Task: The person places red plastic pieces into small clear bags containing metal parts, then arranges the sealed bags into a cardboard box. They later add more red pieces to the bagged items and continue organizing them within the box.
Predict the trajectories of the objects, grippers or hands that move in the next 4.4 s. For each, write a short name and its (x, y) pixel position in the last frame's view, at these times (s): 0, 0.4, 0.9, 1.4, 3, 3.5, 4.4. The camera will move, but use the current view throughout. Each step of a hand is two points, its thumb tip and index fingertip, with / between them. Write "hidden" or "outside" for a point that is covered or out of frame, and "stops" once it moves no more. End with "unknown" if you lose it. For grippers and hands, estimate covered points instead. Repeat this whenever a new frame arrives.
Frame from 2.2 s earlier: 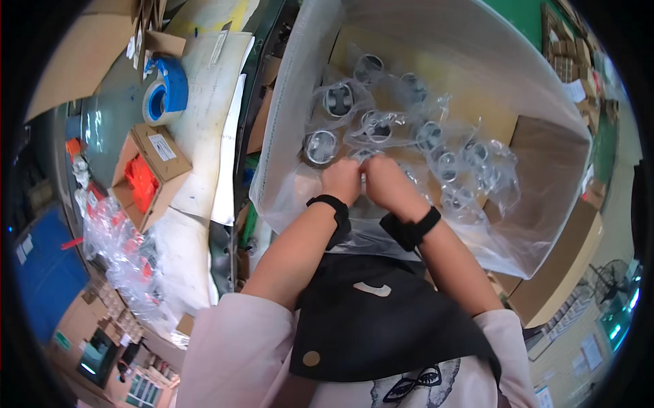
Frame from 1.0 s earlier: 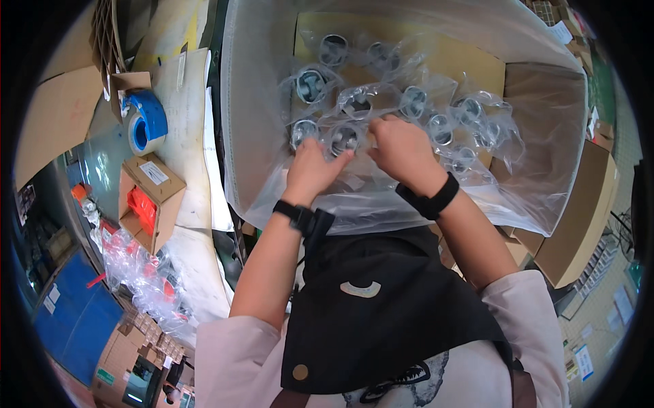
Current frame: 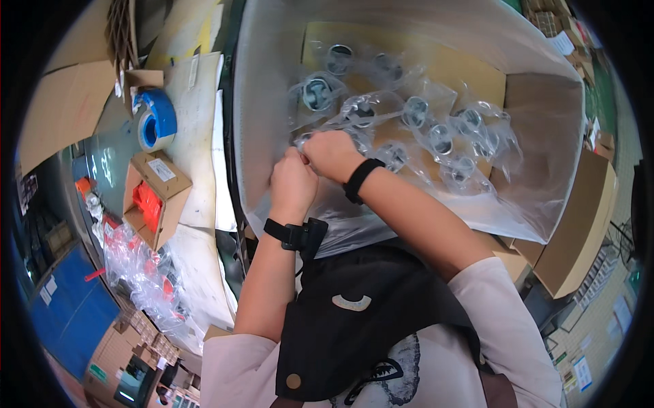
stack of red plastic pieces: hidden hidden hidden hidden (321, 236) (454, 177) (469, 169)
red plastic piece: hidden hidden hidden hidden (526, 178) (491, 145) (491, 145)
left hand: (305, 160)/(298, 160) (309, 159)/(300, 151) (306, 159)/(291, 149) (249, 224)/(254, 210) (332, 240)/(348, 221) (458, 189)/(459, 185) (469, 163)/(473, 161)
right hand: (313, 157)/(315, 156) (318, 158)/(318, 154) (320, 125)/(317, 120) (352, 195)/(347, 188) (532, 204)/(530, 191) (472, 180)/(468, 163) (496, 173)/(493, 175)

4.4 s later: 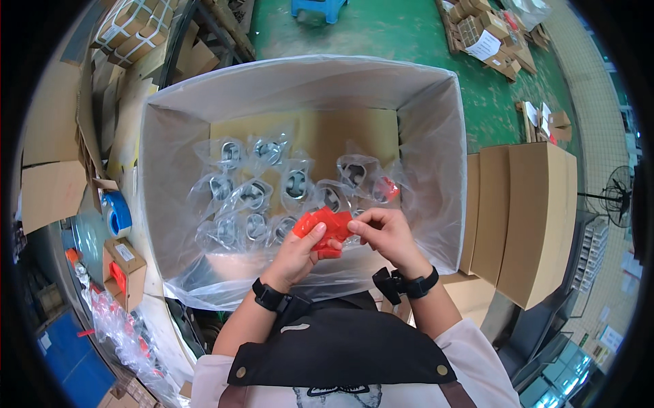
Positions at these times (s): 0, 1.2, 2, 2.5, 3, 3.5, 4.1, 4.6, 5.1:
stack of red plastic pieces: (323, 228) (280, 240) (231, 242) (219, 227) (202, 232) (198, 242) hidden hidden hidden
red plastic piece: hidden hidden hidden hidden (248, 142) (228, 158) stops
red plastic piece: hidden hidden hidden hidden hidden (226, 207) (220, 189) stops
left hand: (320, 223)/(333, 218) (297, 235)/(295, 237) (227, 236)/(241, 229) (213, 221)/(222, 213) (197, 225)/(205, 219) (200, 231)/(209, 230) (240, 260)/(250, 250) (160, 301)/(170, 297) (125, 270)/(119, 268)
right hand: (352, 224)/(354, 226) (307, 221)/(310, 217) (285, 140)/(284, 140) (243, 166)/(250, 160) (223, 149)/(228, 146) (214, 212)/(219, 206) (252, 194)/(251, 191) (272, 183)/(275, 184) (253, 227)/(255, 212)

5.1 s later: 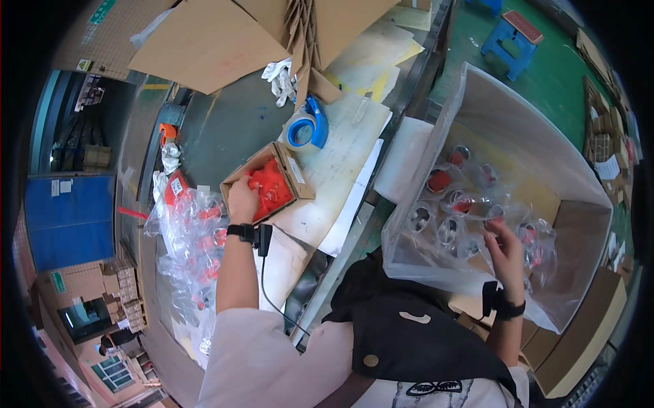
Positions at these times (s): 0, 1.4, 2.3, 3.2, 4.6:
stack of red plastic pieces: (255, 186) (492, 256) (441, 269) (425, 265) (253, 185)
left hand: (256, 184)/(248, 177) (496, 256)/(491, 264) (455, 268)/(451, 269) (439, 266)/(442, 254) (247, 179)/(245, 180)
right hand: (486, 237)/(488, 224) (532, 277)/(528, 275) (484, 259)/(487, 252) (467, 235)/(472, 226) (447, 228)/(450, 221)

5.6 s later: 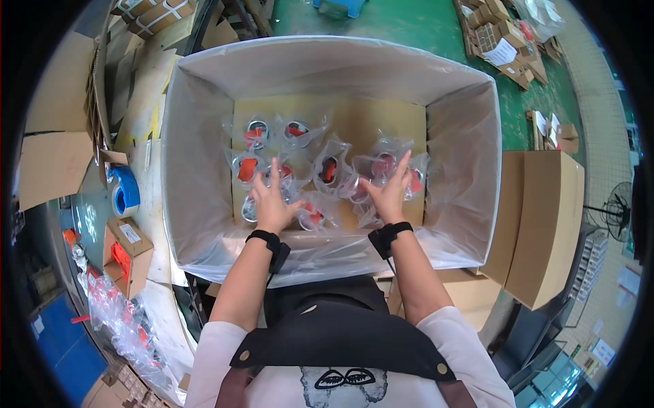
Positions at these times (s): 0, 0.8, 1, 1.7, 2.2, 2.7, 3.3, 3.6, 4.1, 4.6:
bagged metal piston: (256, 133) (256, 133) (256, 133) (256, 133) (256, 133) (256, 133) (256, 133) (259, 135) (277, 153) (133, 339)
bagged metal piston: (246, 168) (246, 168) (264, 176) (133, 275) (157, 366) hidden hidden hidden hidden hidden
bagged metal piston: (251, 208) (251, 208) (260, 210) (165, 310) (183, 375) hidden hidden hidden hidden hidden
bagged metal piston: hidden hidden (286, 202) (202, 353) hidden hidden hidden hidden hidden hidden
bagged metal piston: (329, 171) (321, 172) (319, 175) (203, 245) (146, 330) hidden hidden hidden hidden hidden
bagged metal piston: (358, 189) (338, 186) (333, 185) hidden hidden hidden hidden hidden hidden hidden
bagged metal piston: (384, 166) (348, 168) (349, 169) hidden hidden hidden hidden hidden hidden hidden
bagged metal piston: (412, 182) (412, 182) (412, 182) (412, 182) (412, 182) (412, 182) (412, 182) (340, 148) (320, 177) (166, 358)
bagged metal piston: (374, 213) (374, 213) (372, 193) (222, 305) (149, 357) hidden hidden hidden hidden hidden
bagged metal piston: (312, 215) (312, 215) (315, 214) (218, 336) (175, 362) hidden hidden hidden hidden hidden
red plastic piece: (414, 182) (414, 182) (414, 182) (414, 182) (414, 182) (414, 182) (414, 182) (380, 209) (279, 287) (164, 363)
red plastic piece: (246, 169) (246, 169) (266, 176) (132, 274) (156, 366) hidden hidden hidden hidden hidden
left hand: (300, 203)/(275, 160) (303, 210)/(298, 192) (292, 205)/(297, 195) (194, 320)/(180, 314) (172, 368)/(160, 361) (167, 355)/(156, 354) (251, 178)/(198, 142) (278, 167)/(251, 114) (297, 160)/(301, 154) (145, 351)/(131, 341)
right hand: (363, 183)/(413, 153) (325, 205)/(320, 183) (335, 196)/(331, 185) (255, 296)/(241, 291) (149, 334)/(140, 328) (152, 341)/(136, 330) (392, 180)/(411, 127) (336, 156)/(339, 126) (298, 160)/(298, 158) (142, 351)/(136, 349)

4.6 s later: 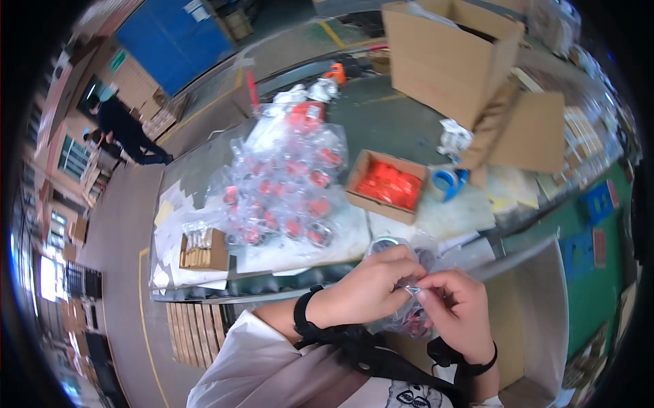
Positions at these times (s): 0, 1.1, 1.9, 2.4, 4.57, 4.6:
bagged metal piston: (388, 253) (227, 178) hidden hidden hidden hidden
bagged metal piston: (414, 319) (361, 135) stops
red plastic piece: (415, 322) (361, 136) stops
flat cardboard sheet: (506, 326) (506, 326) (506, 326) (483, 342) (557, 137) (548, 128)
left hand: (404, 287)/(423, 275) (212, 173)/(214, 173) (430, 369)/(454, 363) (428, 341)/(423, 331) (404, 344)/(421, 340) (402, 343)/(418, 339)
right hand: (423, 295)/(422, 287) (391, 115)/(393, 116) (436, 380)/(450, 385) (500, 371)/(494, 379) (500, 216)/(502, 202) (476, 222)/(478, 205)

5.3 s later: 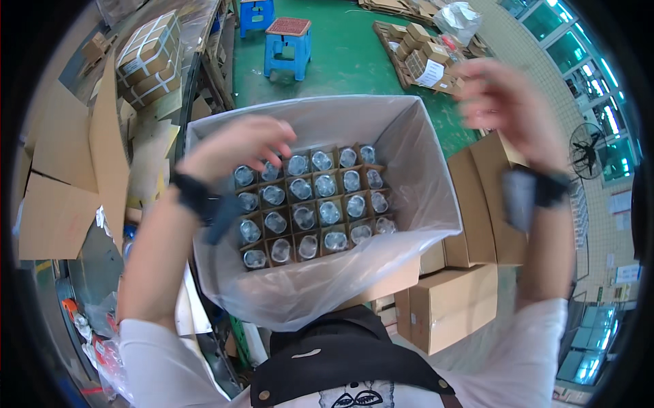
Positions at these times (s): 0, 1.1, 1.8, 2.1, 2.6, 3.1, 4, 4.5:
bagged metal piston: (368, 154) (357, 167) (356, 156) (362, 156) stops
left hand: (286, 132)/(288, 142) (356, 159)/(354, 155) (344, 162)/(335, 156) (337, 163)/(332, 156) (331, 156)/(327, 161) (323, 158)/(323, 158) (314, 163)/(314, 168) (305, 162)/(303, 163)
right hand: (487, 67)/(459, 72) (366, 164)/(366, 154) (375, 138)/(372, 136) (367, 172)/(365, 168) (339, 163)/(337, 162) (361, 151)/(365, 156) (220, 307)/(216, 314) (316, 159)/(315, 160)

